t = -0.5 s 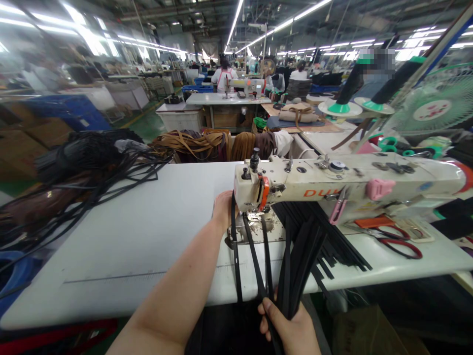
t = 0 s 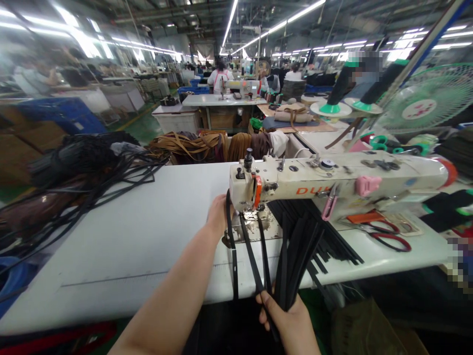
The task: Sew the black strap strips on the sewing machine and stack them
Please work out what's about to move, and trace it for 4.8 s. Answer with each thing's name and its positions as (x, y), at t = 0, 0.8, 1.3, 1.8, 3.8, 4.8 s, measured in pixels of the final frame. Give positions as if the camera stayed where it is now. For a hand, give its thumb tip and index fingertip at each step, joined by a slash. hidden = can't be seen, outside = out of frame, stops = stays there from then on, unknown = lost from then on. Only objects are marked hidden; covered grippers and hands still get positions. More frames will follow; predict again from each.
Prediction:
bundle of black strap strips: (294, 266) (294, 275) (292, 274) (289, 275) (280, 262) (285, 272)
black strap strip: (249, 248) (246, 239) (233, 226) (231, 242) (227, 271) hidden
black strap strip: (265, 256) (267, 268) (265, 268) (261, 269) (250, 251) (245, 236)
right hand: (259, 286)/(265, 295) (271, 290)/(272, 296) (270, 294)/(273, 300) (269, 297)/(269, 290) (256, 280)/(260, 279) (268, 294)/(271, 290)

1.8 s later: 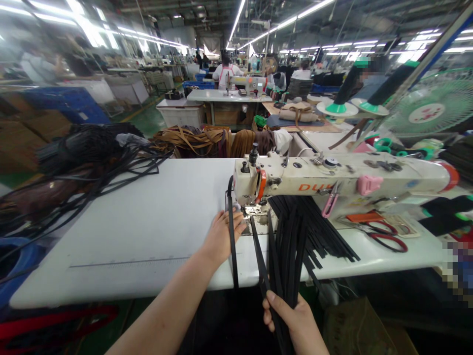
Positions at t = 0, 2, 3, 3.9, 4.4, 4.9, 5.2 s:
bundle of black strap strips: (287, 268) (279, 255) (284, 265) (280, 260) (276, 253) (274, 249) (274, 247)
black strap strip: (232, 235) (227, 262) hidden hidden hidden hidden hidden
black strap strip: (260, 261) (250, 244) (245, 230) (235, 235) (234, 251) (234, 263) (234, 266)
black strap strip: hidden hidden (261, 259) (256, 257) (251, 248) (250, 242) (249, 241)
left hand: (243, 223)/(246, 218) (237, 194)/(240, 194) (243, 224)/(247, 218) (244, 223)/(248, 218) (235, 206)/(241, 203) (243, 197)/(240, 192) (240, 196)/(239, 194)
right hand: (267, 286)/(266, 281) (255, 270)/(258, 271) (266, 284)/(269, 281) (259, 278)/(263, 274) (254, 269)/(259, 266) (251, 263)/(258, 262) (251, 260)/(258, 261)

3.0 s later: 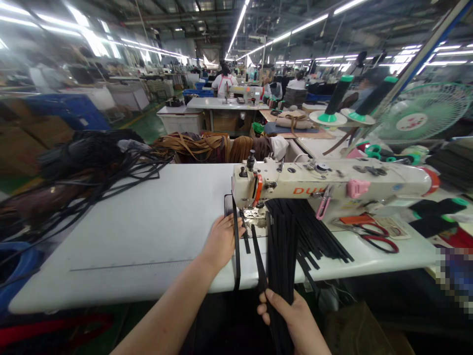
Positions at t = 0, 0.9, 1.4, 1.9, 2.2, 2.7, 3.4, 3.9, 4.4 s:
bundle of black strap strips: (281, 266) (277, 262) (273, 255) (272, 251) (271, 249) (273, 251) (279, 262) (282, 268) (283, 267)
black strap strip: (244, 233) (234, 238) (233, 254) (233, 267) (233, 270) hidden hidden hidden hidden
black strap strip: (259, 261) (254, 259) (250, 250) (248, 245) (247, 243) (247, 243) (246, 243) (240, 229) (232, 242)
left hand: (242, 227)/(246, 222) (242, 226)/(246, 222) (234, 209)/(239, 206) (241, 201)/(238, 196) (238, 200)/(237, 198) unknown
right hand: (264, 284)/(267, 283) (257, 279)/(261, 276) (252, 270)/(257, 268) (249, 264)/(256, 264) (249, 262)/(256, 263) (250, 263)/(255, 265) (270, 269)/(263, 275) (266, 284)/(267, 288) (270, 285)/(269, 294)

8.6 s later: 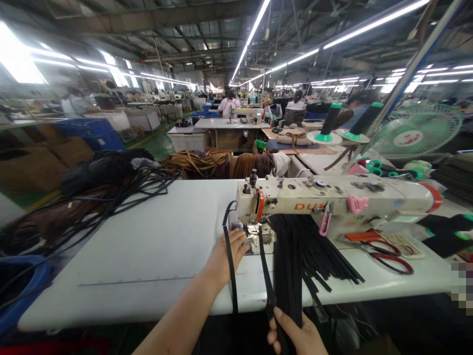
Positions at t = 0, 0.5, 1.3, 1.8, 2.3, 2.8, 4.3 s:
black strap strip: (231, 261) (235, 265) (235, 284) (236, 291) hidden hidden hidden
black strap strip: (266, 274) (261, 274) (254, 267) (253, 264) (252, 264) (250, 262) (236, 258)
left hand: (246, 244)/(248, 237) (242, 238)/(246, 236) (245, 217)/(242, 213) (242, 217)/(244, 212) (239, 217)/(241, 218) (244, 247)/(249, 239) (245, 245)/(247, 236)
right hand: (271, 300)/(274, 317) (271, 307)/(274, 323) (263, 303)/(268, 318) (260, 301)/(265, 314) (263, 298)/(266, 307) (270, 298)/(265, 304) (270, 314)/(271, 320)

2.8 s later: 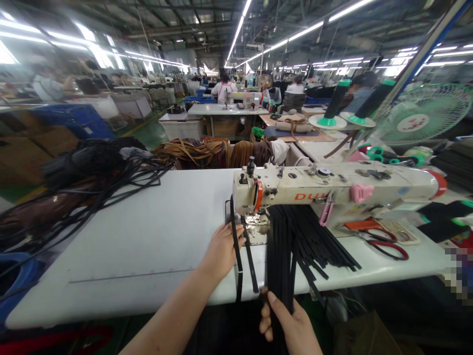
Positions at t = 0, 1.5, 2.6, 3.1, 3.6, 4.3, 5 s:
bundle of black strap strips: (281, 271) (283, 278) (275, 261) (275, 260) (276, 261) (282, 271) (286, 276)
black strap strip: (248, 251) (234, 249) (233, 276) hidden hidden hidden hidden
black strap strip: hidden (263, 273) (250, 255) (250, 254) (250, 252) (248, 247) (231, 248)
left hand: (242, 238)/(247, 230) (243, 235)/(245, 226) (239, 206)/(237, 202) unknown
right hand: (269, 288)/(263, 292) (268, 303)/(269, 307) (254, 278)/(260, 277) (252, 274)/(259, 275) (254, 272)/(261, 274) (271, 284)/(268, 289) (269, 294)/(271, 299)

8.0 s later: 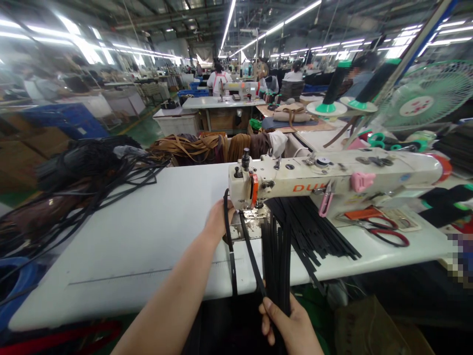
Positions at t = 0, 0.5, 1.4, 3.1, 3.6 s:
bundle of black strap strips: (276, 274) (277, 275) (287, 274) (273, 258) (272, 256)
black strap strip: (250, 251) (248, 248) (232, 242) hidden hidden
black strap strip: hidden hidden (258, 262) (249, 249) (249, 247)
left hand: (235, 209)/(238, 212) (240, 228)/(245, 223) (240, 227)/(245, 223) unknown
right hand: (261, 291)/(262, 287) (272, 290)/(263, 292) (270, 292)/(273, 303) (253, 272)/(258, 274) (251, 270)/(258, 277)

